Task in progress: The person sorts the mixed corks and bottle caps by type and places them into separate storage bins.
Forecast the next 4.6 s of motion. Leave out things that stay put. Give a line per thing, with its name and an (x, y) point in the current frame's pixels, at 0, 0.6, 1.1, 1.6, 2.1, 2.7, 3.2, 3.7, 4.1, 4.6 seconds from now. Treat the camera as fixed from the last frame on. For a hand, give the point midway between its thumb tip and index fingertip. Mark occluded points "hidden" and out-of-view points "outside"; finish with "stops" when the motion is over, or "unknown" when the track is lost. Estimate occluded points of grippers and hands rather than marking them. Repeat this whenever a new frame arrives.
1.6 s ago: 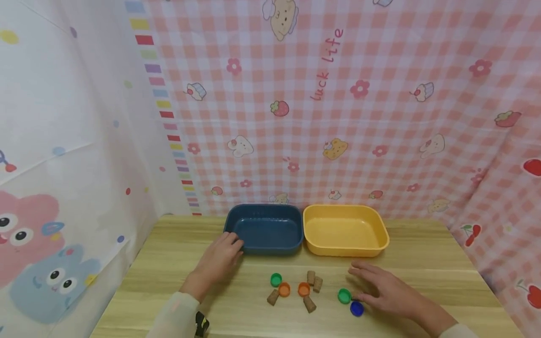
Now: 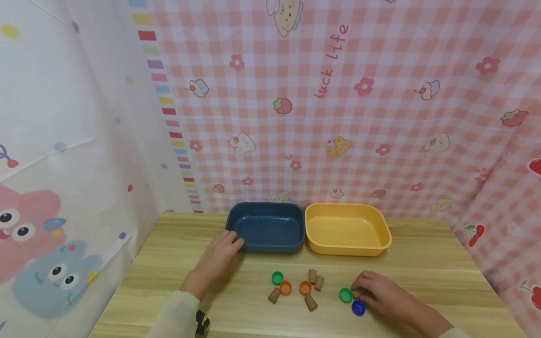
brown cork: (357, 294) (357, 293) (356, 285) (352, 274) (347, 261) (340, 250) (334, 242) (323, 235) (315, 232) (304, 230)
right hand: (350, 290) (350, 288) (349, 281) (347, 270) (342, 259) (334, 249) (329, 241) (319, 234) (311, 232) (301, 229)

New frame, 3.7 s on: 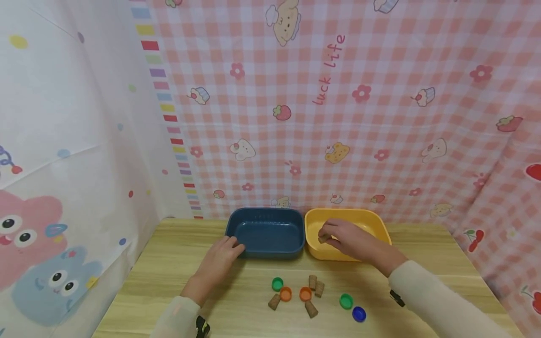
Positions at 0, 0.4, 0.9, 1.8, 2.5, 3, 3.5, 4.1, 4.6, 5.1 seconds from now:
brown cork: (323, 239) (314, 237) (304, 235) (288, 231) (282, 230) (279, 230) (277, 231) (278, 241) stops
right hand: (319, 239) (311, 237) (301, 234) (283, 230) (278, 228) stops

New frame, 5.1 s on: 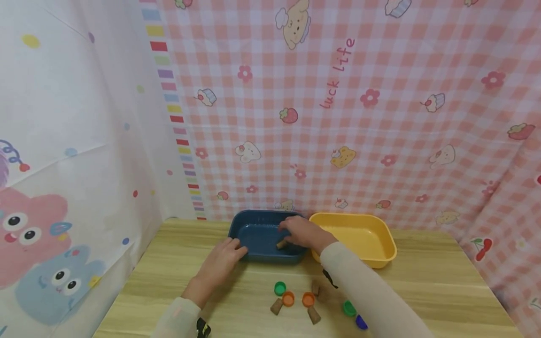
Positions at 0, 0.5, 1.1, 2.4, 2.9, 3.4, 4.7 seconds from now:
right hand: (279, 233) (278, 234) (278, 239) (294, 257) (302, 269) (314, 280) (334, 304)

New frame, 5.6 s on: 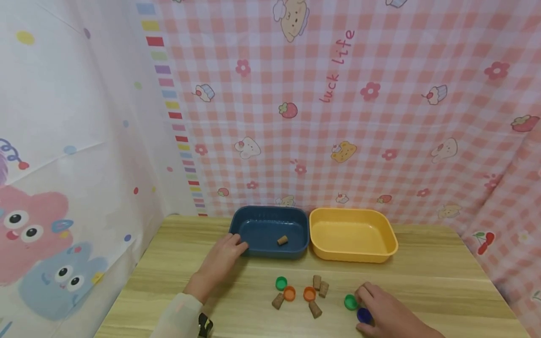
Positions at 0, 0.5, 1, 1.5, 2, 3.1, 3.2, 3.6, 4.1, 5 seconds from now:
blue bottle cap: (364, 315) (364, 313) (365, 311) (365, 308) (365, 302) (366, 275) (367, 270) (371, 253) (365, 245) (355, 233)
right hand: (349, 310) (352, 308) (353, 304) (353, 301) (353, 297) (355, 272) (355, 268) (359, 252) (355, 244) (346, 232)

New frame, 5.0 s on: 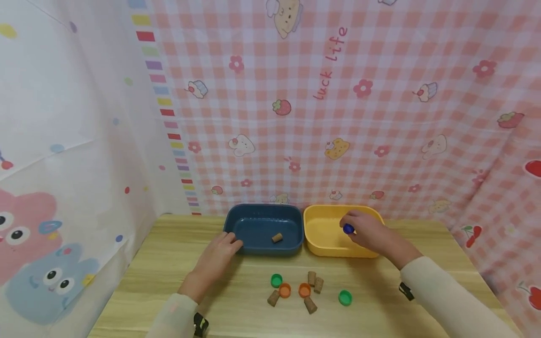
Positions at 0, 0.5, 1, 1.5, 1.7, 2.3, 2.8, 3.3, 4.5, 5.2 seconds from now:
blue bottle cap: (348, 229) (344, 225) (346, 226) (343, 227) (342, 226) (336, 228) (335, 235) stops

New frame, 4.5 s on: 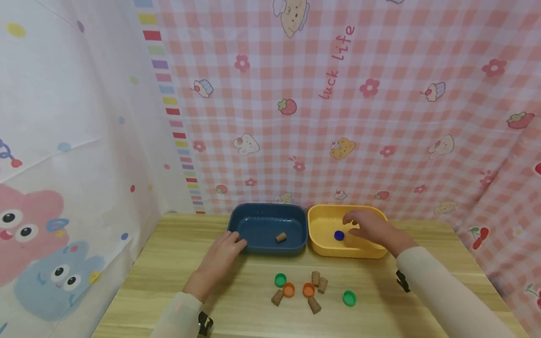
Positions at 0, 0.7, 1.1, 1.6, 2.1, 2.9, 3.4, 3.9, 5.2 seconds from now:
right hand: (341, 226) (348, 233) (352, 243) (353, 256) (349, 272) (342, 294) stops

